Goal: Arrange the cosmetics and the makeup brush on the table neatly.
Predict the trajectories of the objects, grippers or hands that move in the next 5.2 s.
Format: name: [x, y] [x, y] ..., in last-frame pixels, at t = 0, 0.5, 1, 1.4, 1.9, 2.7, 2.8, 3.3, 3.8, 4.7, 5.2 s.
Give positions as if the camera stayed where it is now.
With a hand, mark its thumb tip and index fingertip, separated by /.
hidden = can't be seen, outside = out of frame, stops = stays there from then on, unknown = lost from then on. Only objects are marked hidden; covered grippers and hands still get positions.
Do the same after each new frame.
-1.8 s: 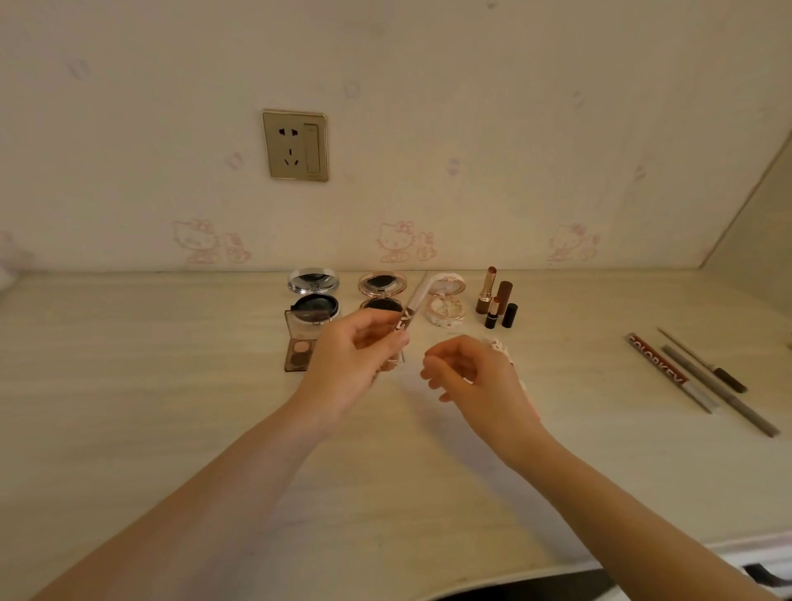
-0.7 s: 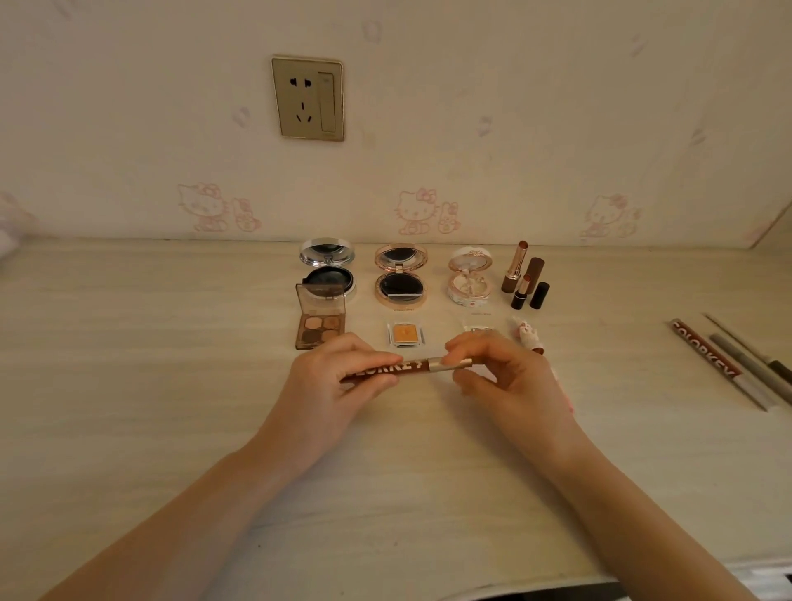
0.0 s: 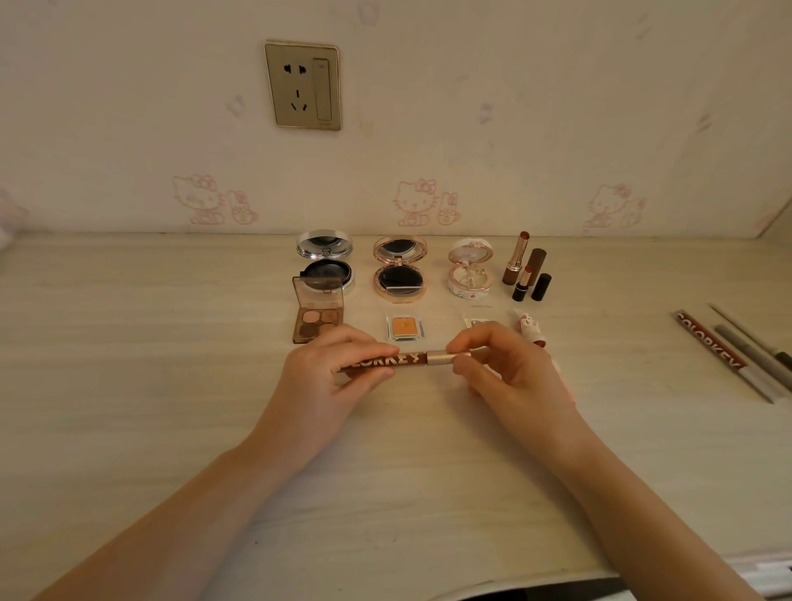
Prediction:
brown Colorkey lip gloss with gold cap: [398, 359] [401, 359] [402, 359] [400, 358] [401, 351] [553, 370] [577, 373] [609, 380] [575, 382] [585, 394] [590, 422]
left hand: [393, 370]/[401, 341] [393, 371]/[400, 342] [393, 370]/[401, 343] [394, 370]/[400, 343] [386, 365]/[394, 337] [569, 429]/[583, 397] [603, 433]/[599, 397] [660, 465]/[641, 393] [641, 446]/[607, 396] [643, 448]/[617, 397] [693, 385]/[694, 361]
right hand: [451, 356]/[446, 348] [444, 365]/[446, 337] [455, 349]/[451, 337] [458, 346]/[449, 335] [481, 336]/[476, 313] [594, 281]/[578, 269] [608, 279]/[594, 270] [600, 289]/[591, 283] [545, 298]/[541, 301] [591, 307]/[577, 293] [752, 385]/[735, 360]

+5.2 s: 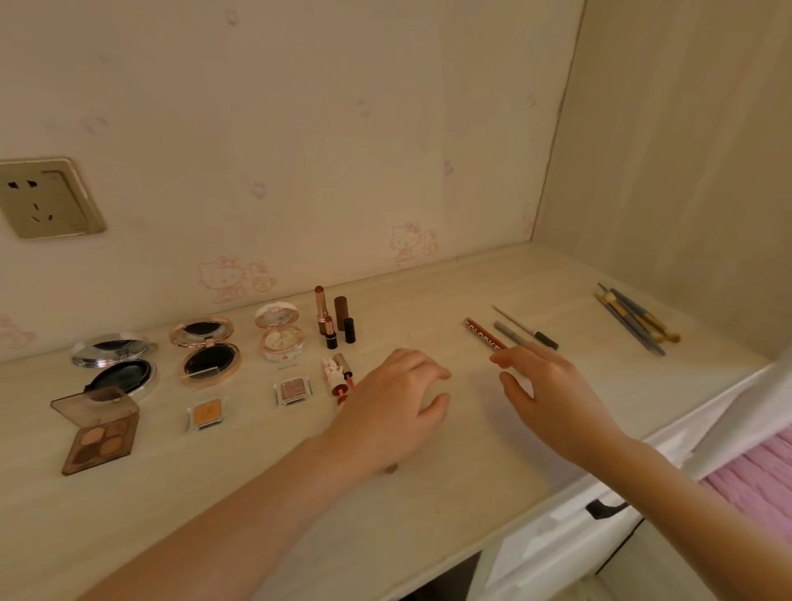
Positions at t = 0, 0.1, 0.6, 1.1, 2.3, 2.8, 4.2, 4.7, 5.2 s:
red Colorkey lip gloss with silver cap: [488, 338] [488, 338] [502, 346] [496, 343] [241, 415] [184, 443] [179, 458] stops
left hand: [449, 390]/[454, 367] [462, 370]/[466, 351] [484, 334]/[475, 309] [471, 324]/[470, 301] [234, 436]/[225, 416] [173, 463]/[173, 445] [167, 471]/[172, 450] stops
right hand: [501, 373]/[490, 355] [517, 371]/[508, 353] [524, 360]/[523, 344] [521, 361]/[519, 351] [289, 385]/[272, 381] [230, 403]/[231, 415] [221, 440]/[221, 407] [237, 426]/[224, 428] [239, 445]/[216, 434]

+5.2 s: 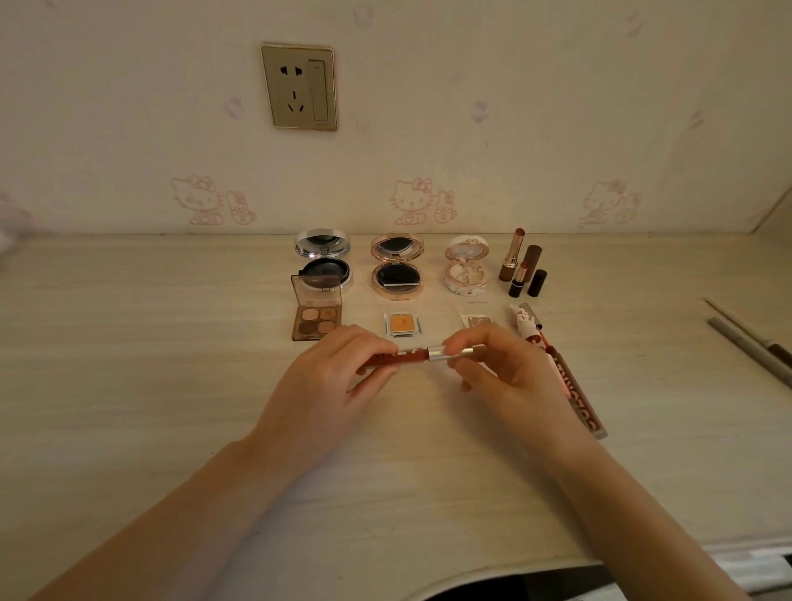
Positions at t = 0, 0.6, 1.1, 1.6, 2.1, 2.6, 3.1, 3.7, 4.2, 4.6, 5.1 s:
red Colorkey lip gloss with silver cap: [406, 357] [406, 355] [413, 353] [486, 362] [594, 357] [618, 370] [589, 358] [566, 354] [562, 352] [576, 347] [611, 421]
left hand: [396, 368]/[396, 347] [397, 369]/[396, 346] [395, 368]/[404, 347] [484, 397]/[494, 360] [625, 433]/[621, 394] [671, 455]/[663, 396] [653, 447]/[633, 412] [635, 433]/[615, 410] [642, 439]/[623, 409] [653, 432]/[629, 404] [697, 357]/[699, 357]
right hand: [451, 362]/[442, 346] [461, 340]/[445, 342] [483, 344]/[470, 323] [569, 306]/[557, 288] [636, 279]/[616, 268] [624, 285]/[603, 278] [579, 297]/[563, 295] [543, 296]/[536, 295] [546, 294]/[537, 286] [611, 313]/[593, 310] [767, 371]/[742, 356]

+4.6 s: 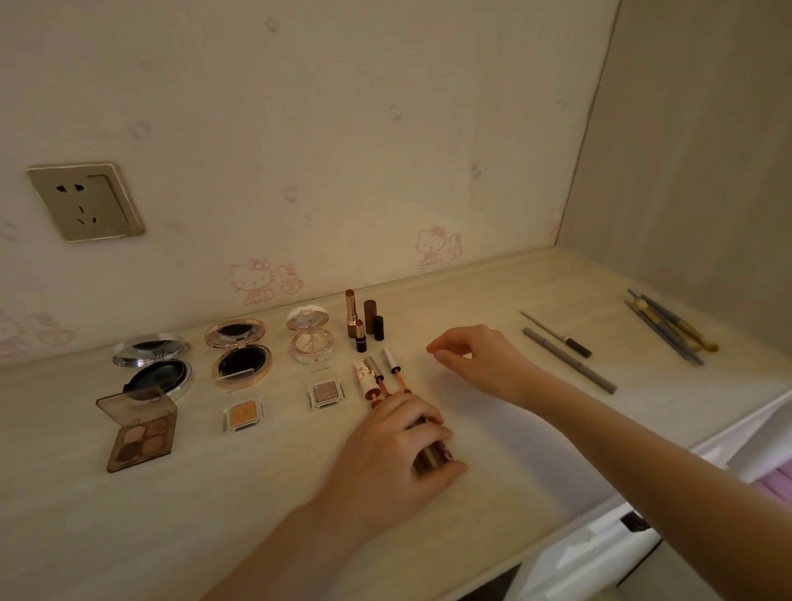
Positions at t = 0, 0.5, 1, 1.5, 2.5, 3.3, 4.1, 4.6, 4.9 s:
red Colorkey lip gloss with silver cap: [407, 392] [400, 418] stops
gray eyebrow pencil: [568, 359] [568, 359] [564, 351] [562, 360] [358, 402] [201, 414] [223, 458] [228, 464] [221, 468]
left hand: [468, 459]/[456, 434] [503, 373]/[509, 371] [524, 335]/[529, 313] [519, 340]/[528, 337] [323, 390]/[332, 370] [225, 425]/[224, 410] [238, 462]/[238, 440] [244, 457]/[230, 463] [244, 464]/[236, 457]
right hand: [437, 349]/[426, 349] [556, 369]/[540, 360] [596, 365]/[590, 356] [595, 372]/[588, 366] [406, 417]/[398, 412] [237, 465]/[222, 454] [277, 440]/[253, 428] [279, 460]/[264, 442] [277, 456]/[262, 440]

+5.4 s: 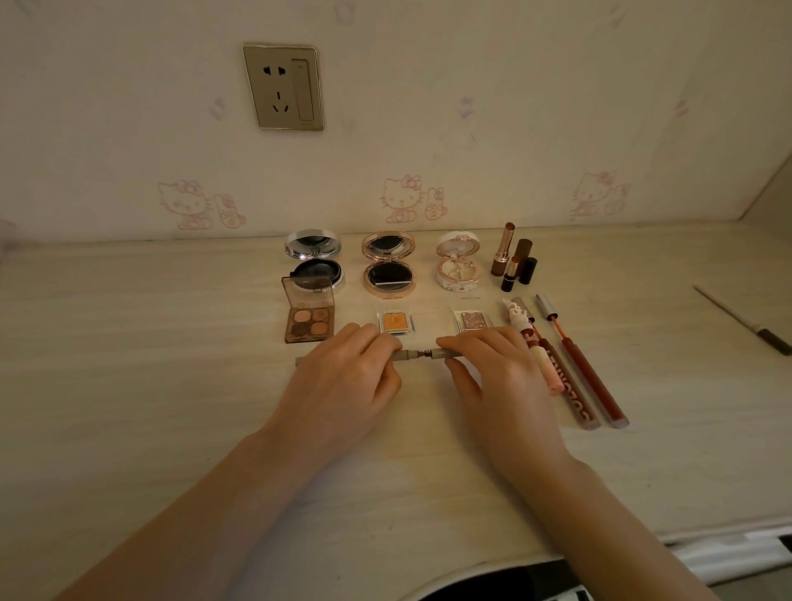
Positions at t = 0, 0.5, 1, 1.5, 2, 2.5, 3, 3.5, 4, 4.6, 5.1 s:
gray eyebrow pencil: [400, 356] [401, 321] [468, 358] [579, 359] [615, 371] [633, 383] [628, 364] [611, 357] [604, 364] stops
small gray pencil cap: [443, 353] [458, 336] [516, 337] [613, 336] [642, 337] [637, 338] [638, 351] [611, 347] [595, 344] hidden hidden
left hand: [389, 357]/[396, 351] [400, 337]/[405, 316] [491, 339]/[481, 319] [597, 330]/[575, 346] [632, 321]/[609, 310] [633, 328]/[611, 330] [655, 366]/[618, 343] [631, 359]/[597, 321] [621, 360]/[587, 336] [659, 331]/[651, 312] [715, 307]/[704, 274]
right hand: [454, 361]/[444, 341] [458, 345]/[453, 320] [506, 345]/[515, 339] [608, 340]/[608, 327] [643, 334]/[639, 318] [644, 335]/[632, 319] [649, 353]/[632, 326] [619, 352]/[608, 332] [605, 348]/[591, 329] [731, 335]/[719, 318] [778, 325]/[776, 315]

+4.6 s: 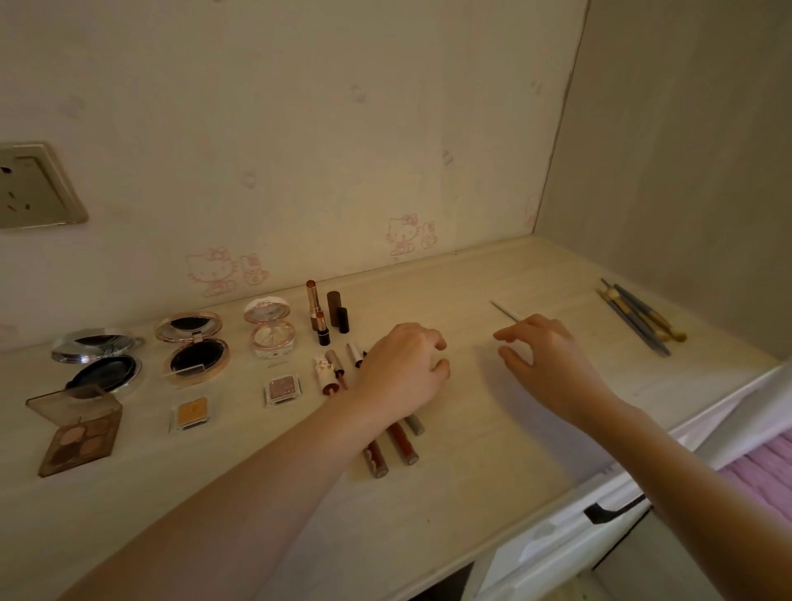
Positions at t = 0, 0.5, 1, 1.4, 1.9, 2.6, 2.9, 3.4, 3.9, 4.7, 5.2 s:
slim white eyeliner pen: [506, 312] [517, 317] [513, 325] [468, 322] [323, 373] [216, 435] [212, 452] hidden hidden [181, 444] [225, 439]
dark eyeliner cap: [543, 336] [540, 333] [542, 342] [516, 339] [387, 372] [249, 424] [238, 445] [240, 454] [233, 458] [262, 424] [294, 408]
left hand: [447, 356]/[444, 339] [504, 319]/[495, 291] [491, 322]/[496, 301] [451, 319]/[456, 309] [307, 379]/[315, 370] [200, 458]/[213, 436] [191, 476]/[211, 451] [212, 468]/[221, 455] [201, 477]/[205, 463] [174, 450]/[193, 437] [241, 420]/[255, 423]
right hand: [502, 346]/[496, 332] [544, 326]/[547, 316] [549, 338]/[545, 336] [524, 339]/[514, 336] [393, 372]/[377, 368] [247, 429]/[234, 410] [246, 447]/[238, 434] [257, 462]/[237, 437] [267, 468]/[232, 448] [266, 436]/[263, 401] [301, 422]/[291, 393]

